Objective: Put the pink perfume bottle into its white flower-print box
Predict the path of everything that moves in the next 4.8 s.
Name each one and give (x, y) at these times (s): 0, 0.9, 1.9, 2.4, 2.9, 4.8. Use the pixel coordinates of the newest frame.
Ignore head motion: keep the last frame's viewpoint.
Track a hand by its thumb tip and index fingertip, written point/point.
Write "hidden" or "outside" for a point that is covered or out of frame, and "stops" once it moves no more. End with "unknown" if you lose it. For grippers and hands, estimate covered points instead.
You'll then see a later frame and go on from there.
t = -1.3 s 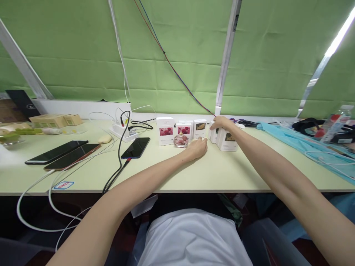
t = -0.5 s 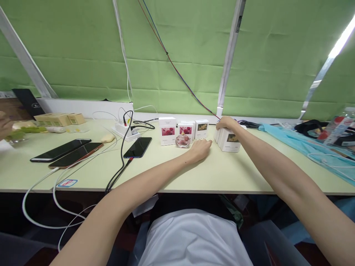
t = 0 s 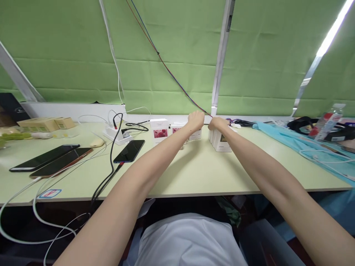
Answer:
white box with yellow flower print: (196, 133) (201, 131) (193, 135) (198, 135) (206, 135) (201, 126)
left hand: (201, 123)/(201, 120) (201, 131)/(202, 122) (196, 130)/(196, 124) (202, 129)/(200, 126) (210, 129)/(206, 130) (211, 145)/(205, 125)

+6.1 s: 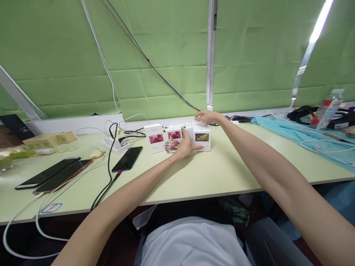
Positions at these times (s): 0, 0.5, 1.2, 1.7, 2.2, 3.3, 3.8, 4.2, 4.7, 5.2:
white box with pink flower print: (155, 138) (155, 138) (155, 138) (155, 138) (155, 139) (169, 115) (169, 114) (164, 113) (158, 125) (162, 135)
white box with pink flower print: (174, 134) (174, 134) (174, 134) (174, 134) (175, 136) (184, 137) stops
white box with yellow flower print: (189, 129) (189, 132) (199, 129) (193, 137) stops
row of white yellow-flower boxes: (201, 138) (202, 138) (213, 135) (210, 136) stops
left hand: (205, 148)/(183, 127) (207, 147)/(189, 132) (219, 144)/(202, 131) (183, 124)/(181, 120) (160, 140)/(159, 133) (168, 111)/(170, 117) (172, 119)/(170, 117) (163, 113)/(160, 111) (164, 119)/(162, 118) (170, 125)/(169, 123)
right hand: (194, 120)/(195, 120) (187, 126)/(187, 125) (201, 123)/(200, 124) (178, 127)/(177, 124) (177, 138)/(177, 126) (177, 118)/(180, 108) (179, 111)/(183, 105) (175, 108)/(181, 113) (179, 123)/(181, 126) (168, 132)/(176, 137)

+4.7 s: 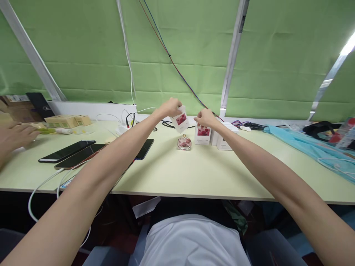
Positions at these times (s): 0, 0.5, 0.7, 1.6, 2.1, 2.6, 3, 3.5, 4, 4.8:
pink perfume bottle: (184, 143) (184, 143) (184, 143) (185, 143) (190, 143) (189, 144) (190, 145) stops
white box with pink flower print: (180, 119) (183, 129) (183, 128) (189, 125) stops
gold perfume cap: hidden hidden hidden (187, 124) (185, 126) (189, 131) (192, 133) stops
left hand: (179, 114)/(178, 113) (184, 122)/(184, 119) (187, 120)/(186, 119) (190, 117)/(191, 117) (193, 126)/(189, 124) (195, 133)/(193, 136) (195, 134)/(195, 136) (194, 133)/(193, 136) (195, 133)/(193, 136) (194, 136)/(195, 134)
right hand: (193, 120)/(195, 123) (183, 127)/(189, 133) (182, 135)/(186, 138) (184, 147)/(187, 143) (189, 148)/(193, 144) stops

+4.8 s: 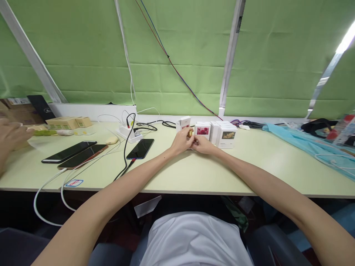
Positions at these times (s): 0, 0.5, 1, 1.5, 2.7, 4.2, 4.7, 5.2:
pink perfume bottle: (192, 144) (192, 144) (190, 144) (188, 143) (187, 143) (197, 133) (196, 132) (195, 135)
white box with pink flower print: (184, 123) (184, 123) (184, 123) (185, 129) (185, 129) (175, 138) (177, 147) (181, 147)
gold perfume cap: (190, 133) (191, 133) (190, 132) (189, 135) (188, 135) (202, 124) (203, 123) (202, 127)
left hand: (193, 135)/(195, 133) (193, 135)/(195, 133) (193, 127)/(193, 127) (179, 117)/(180, 127) (185, 127)/(182, 123) (173, 129)/(173, 128) (184, 138)/(183, 138) (188, 138)/(186, 139)
right hand: (190, 145)/(192, 145) (191, 145)/(193, 144) (187, 145)/(191, 144) (187, 141)/(186, 129) (188, 143)/(185, 131) (198, 131)/(200, 121) (198, 130)/(202, 120) (196, 131)/(200, 125)

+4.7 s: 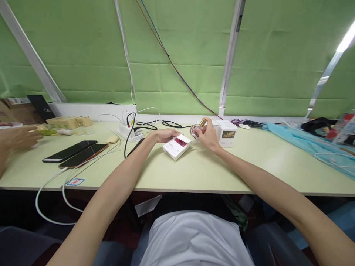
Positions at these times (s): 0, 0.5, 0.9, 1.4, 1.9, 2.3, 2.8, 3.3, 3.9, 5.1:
pink perfume bottle: (196, 132) (195, 134) (194, 135) (193, 137) (194, 138) (196, 139) (196, 139) (196, 140) (195, 141) (194, 142)
white box with pink flower print: (177, 146) (181, 147) (182, 145) (183, 147) (184, 148) (185, 148) (185, 148) (185, 148) stops
gold perfume cap: (203, 123) (202, 127) (202, 128) (201, 131) (202, 133) (202, 136) (201, 137) (201, 138) (199, 140) (197, 142)
left hand: (184, 138)/(183, 137) (188, 138)/(186, 138) (188, 136)/(186, 137) (187, 132)/(186, 138) (186, 133)/(183, 139) (187, 133)/(184, 139) (188, 134)/(185, 140) stops
right hand: (198, 129)/(202, 119) (196, 130)/(200, 124) (195, 132)/(200, 129) (193, 134)/(199, 132) (193, 135)/(199, 134) (195, 133)/(200, 135) (196, 134)/(201, 136) (198, 136)/(199, 135) (199, 138)/(198, 136) (194, 138)/(195, 139)

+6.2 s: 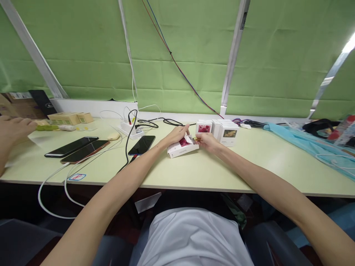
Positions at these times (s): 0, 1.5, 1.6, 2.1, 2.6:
pink perfume bottle: (194, 140) (196, 132) stops
white box with pink flower print: (183, 146) (186, 139) stops
gold perfume cap: (197, 140) (199, 131) stops
left hand: (191, 125)/(189, 137) (200, 143)/(193, 123) stops
right hand: (195, 136)/(196, 136) (199, 125)/(201, 130) (198, 125)/(201, 130) (197, 127)/(198, 132) (195, 128)/(196, 134)

